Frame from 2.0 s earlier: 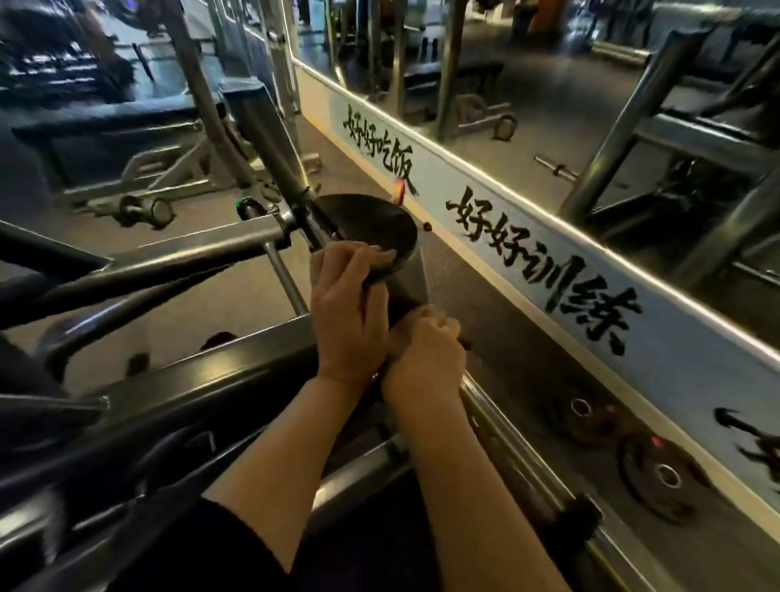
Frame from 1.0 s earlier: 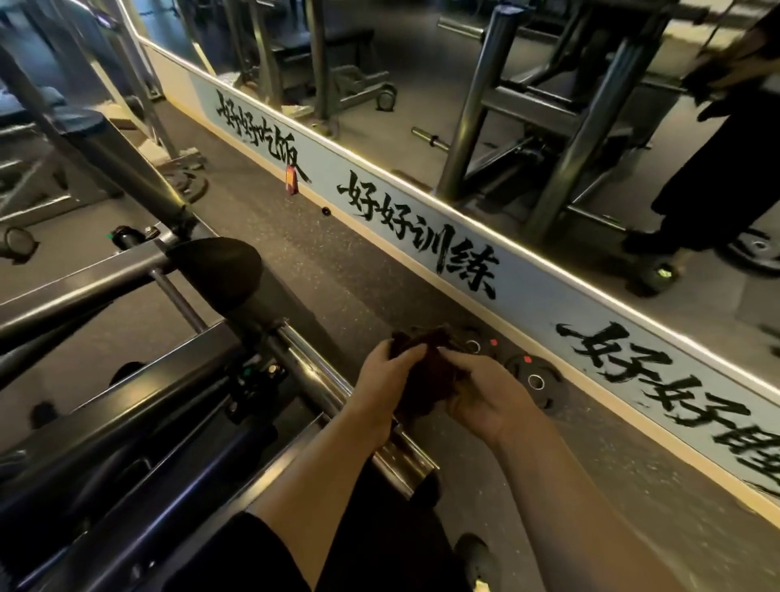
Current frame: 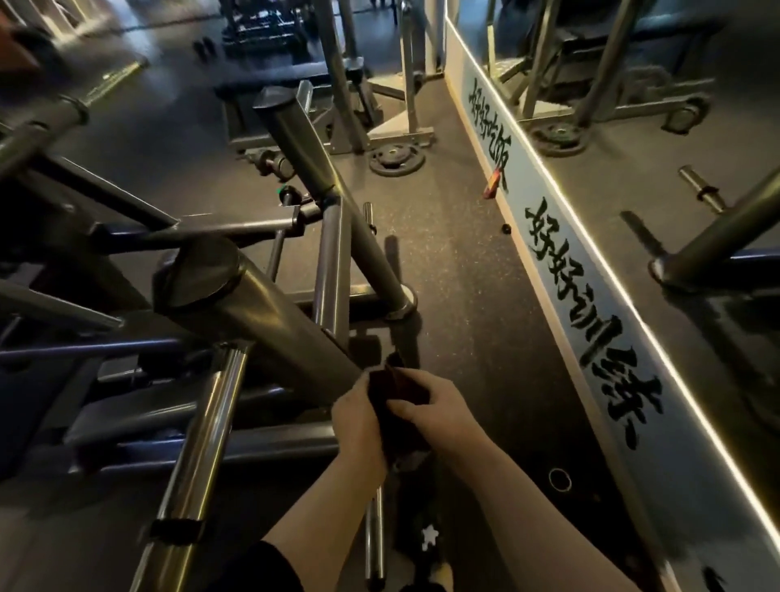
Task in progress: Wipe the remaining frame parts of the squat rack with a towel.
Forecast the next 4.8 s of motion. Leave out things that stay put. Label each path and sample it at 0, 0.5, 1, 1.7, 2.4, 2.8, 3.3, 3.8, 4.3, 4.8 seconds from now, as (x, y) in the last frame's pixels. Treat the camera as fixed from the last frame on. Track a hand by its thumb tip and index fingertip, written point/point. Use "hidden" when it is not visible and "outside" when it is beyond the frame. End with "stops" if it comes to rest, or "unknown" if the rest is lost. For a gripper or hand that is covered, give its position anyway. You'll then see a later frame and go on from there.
dark reddish-brown towel: (396, 403) (341, 301) (310, 292) (320, 320) (362, 338) (353, 350) (358, 342) (390, 376) (375, 452) (421, 422)
left hand: (374, 378)/(383, 379) (317, 302)/(320, 297) (320, 308)/(295, 307) (336, 319)/(302, 341) (360, 329)/(359, 347) (354, 347)/(346, 355) (362, 340)/(357, 349) (395, 375)/(388, 379) (384, 434)/(379, 453) (420, 423)/(424, 435)
right hand: (390, 401)/(387, 371) (336, 303)/(336, 292) (321, 294)/(309, 286) (310, 305)/(295, 309) (347, 308)/(327, 318) (355, 322)/(347, 326) (364, 335)/(359, 346) (391, 371)/(383, 380) (395, 402)/(384, 424) (417, 395)/(417, 416)

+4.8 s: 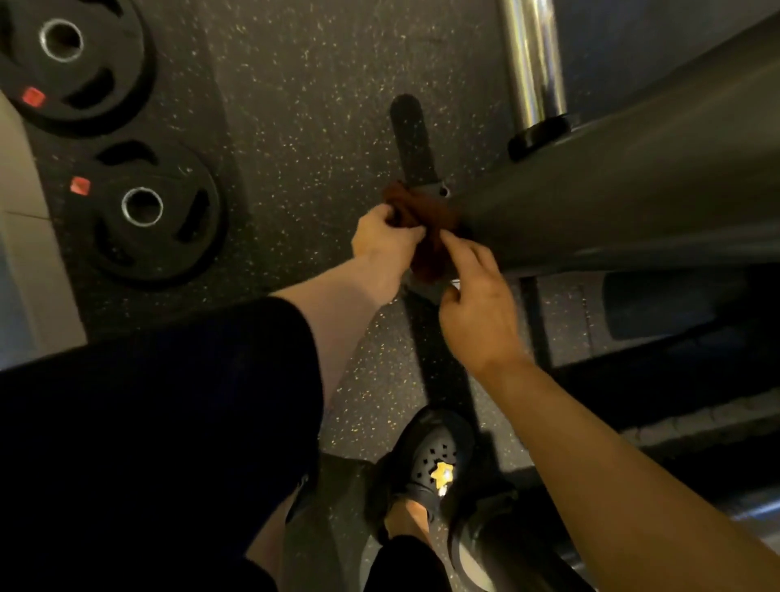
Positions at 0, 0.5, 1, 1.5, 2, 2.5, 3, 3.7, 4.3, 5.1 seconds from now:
dark reddish-brown towel: (423, 229) (377, 218) (403, 188) (480, 296) (431, 308) (594, 363) hidden hidden hidden hidden
left hand: (422, 233)/(409, 214) (367, 246)/(374, 242) (364, 236)/(380, 243) (397, 277)/(402, 278) (420, 294)/(426, 283) (614, 350)/(570, 329) unknown
right hand: (445, 290)/(439, 233) (385, 230)/(383, 196) (396, 217)/(402, 196) (464, 318)/(464, 300) (425, 328)/(429, 299) (570, 418)/(624, 311) unknown

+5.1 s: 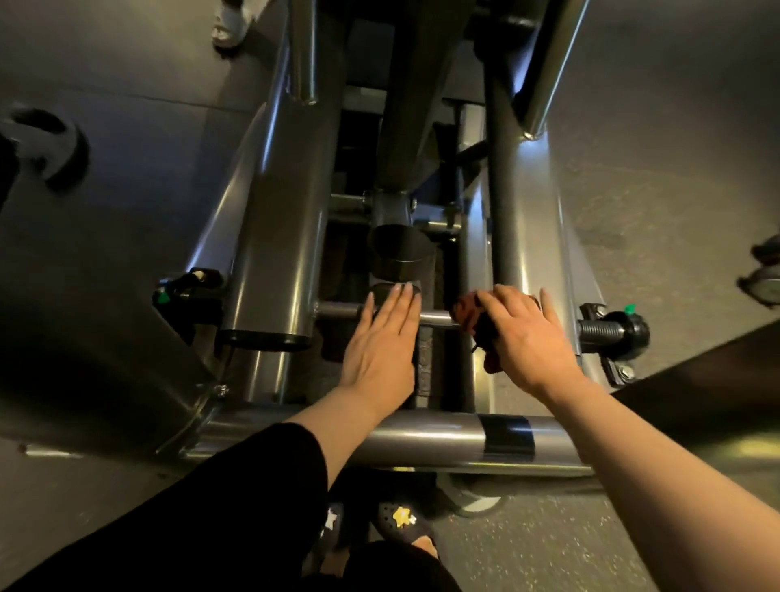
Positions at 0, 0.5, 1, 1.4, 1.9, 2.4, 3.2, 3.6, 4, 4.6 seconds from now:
dark reddish-brown towel: (475, 320) (458, 314) (456, 312) (524, 326) (557, 303) (565, 298) (575, 438) (676, 508) outside outside
left hand: (406, 349)/(418, 286) (409, 364)/(417, 288) (415, 363)/(418, 288) (508, 340)/(516, 311) (533, 344)/(552, 289) (544, 344)/(556, 297) (528, 506)/(578, 450) (542, 525)/(584, 451) outside outside
right hand: (493, 341)/(480, 282) (476, 340)/(471, 290) (473, 336)/(469, 288) (515, 334)/(534, 320) (560, 313)/(563, 291) (560, 336)/(565, 304) (566, 530)/(591, 470) (665, 540)/(680, 501) outside outside

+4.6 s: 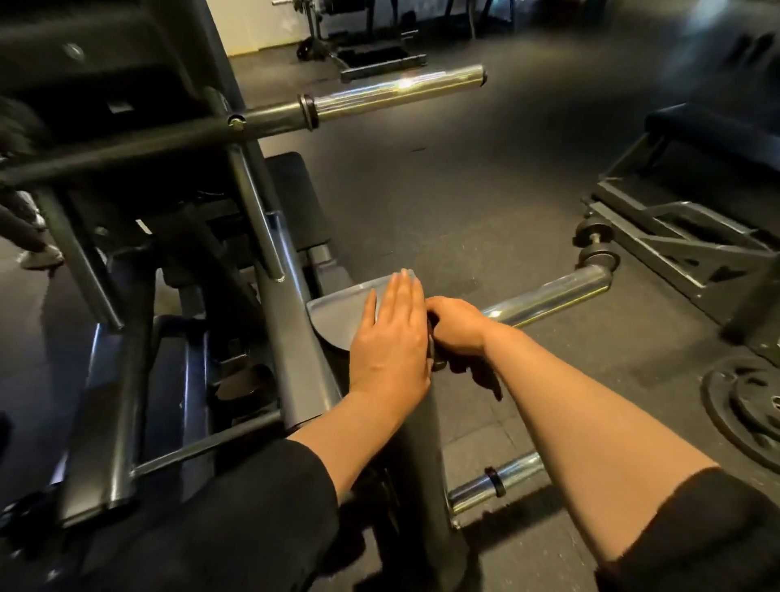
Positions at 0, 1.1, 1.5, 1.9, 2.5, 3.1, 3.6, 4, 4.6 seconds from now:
dark reddish-brown towel: (461, 361) (424, 315) (423, 320) (513, 466) (488, 484) (453, 501) (458, 527) outside outside
left hand: (431, 347)/(413, 270) (443, 330)/(406, 270) (445, 336)/(404, 271) (468, 496)/(414, 478) (493, 530)/(473, 538) (465, 534)/(435, 548) (473, 559)/(457, 558) outside outside
right hand: (430, 329)/(415, 327) (459, 359)/(440, 323) (448, 352)/(426, 316) (500, 426)/(489, 417) (486, 482)/(478, 483) (460, 511)/(447, 499) (468, 542)/(454, 533) outside outside

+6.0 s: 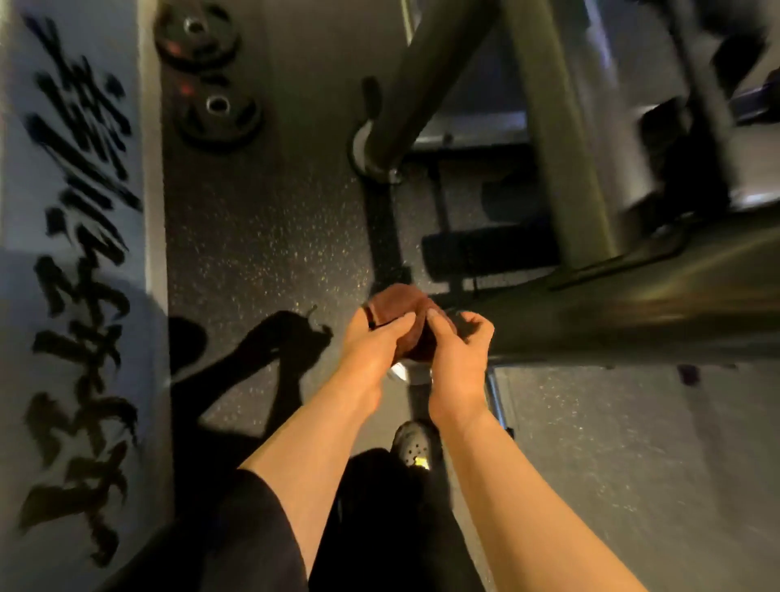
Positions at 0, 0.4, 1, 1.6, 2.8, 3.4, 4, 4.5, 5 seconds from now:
dark reddish-brown towel: (406, 317) outside hidden outside outside outside outside outside (697, 136)
left hand: (414, 320)/(401, 305) outside unknown
right hand: (429, 316)/(451, 312) outside unknown

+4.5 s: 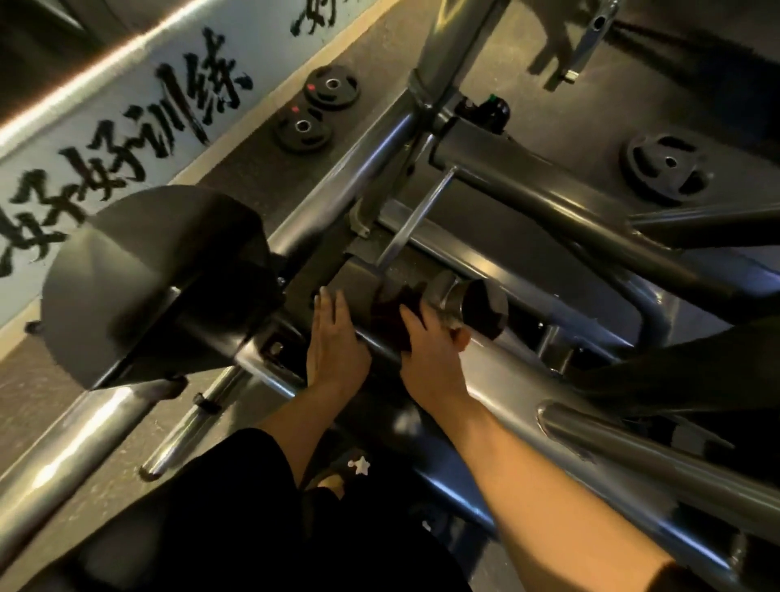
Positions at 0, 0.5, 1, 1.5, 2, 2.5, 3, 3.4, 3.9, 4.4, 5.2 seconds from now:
dark reddish-brown towel: (400, 315) (363, 259) (391, 256) (359, 283) (270, 337) (259, 343) (365, 377) (456, 369) (771, 329) outside outside
left hand: (353, 334)/(331, 286) (382, 330)/(350, 265) (384, 326)/(356, 268) (380, 335)/(361, 287) (282, 380)/(252, 349) (293, 375)/(264, 350) (314, 398)/(285, 349) (459, 342)/(434, 331) (761, 335)/(733, 299) outside outside
right hand: (408, 351)/(403, 303) (383, 267)/(367, 244) (412, 276)/(408, 255) (379, 299)/(367, 278) (267, 355)/(270, 312) (261, 357)/(257, 337) (387, 409)/(380, 387) (470, 354)/(454, 343) outside unknown

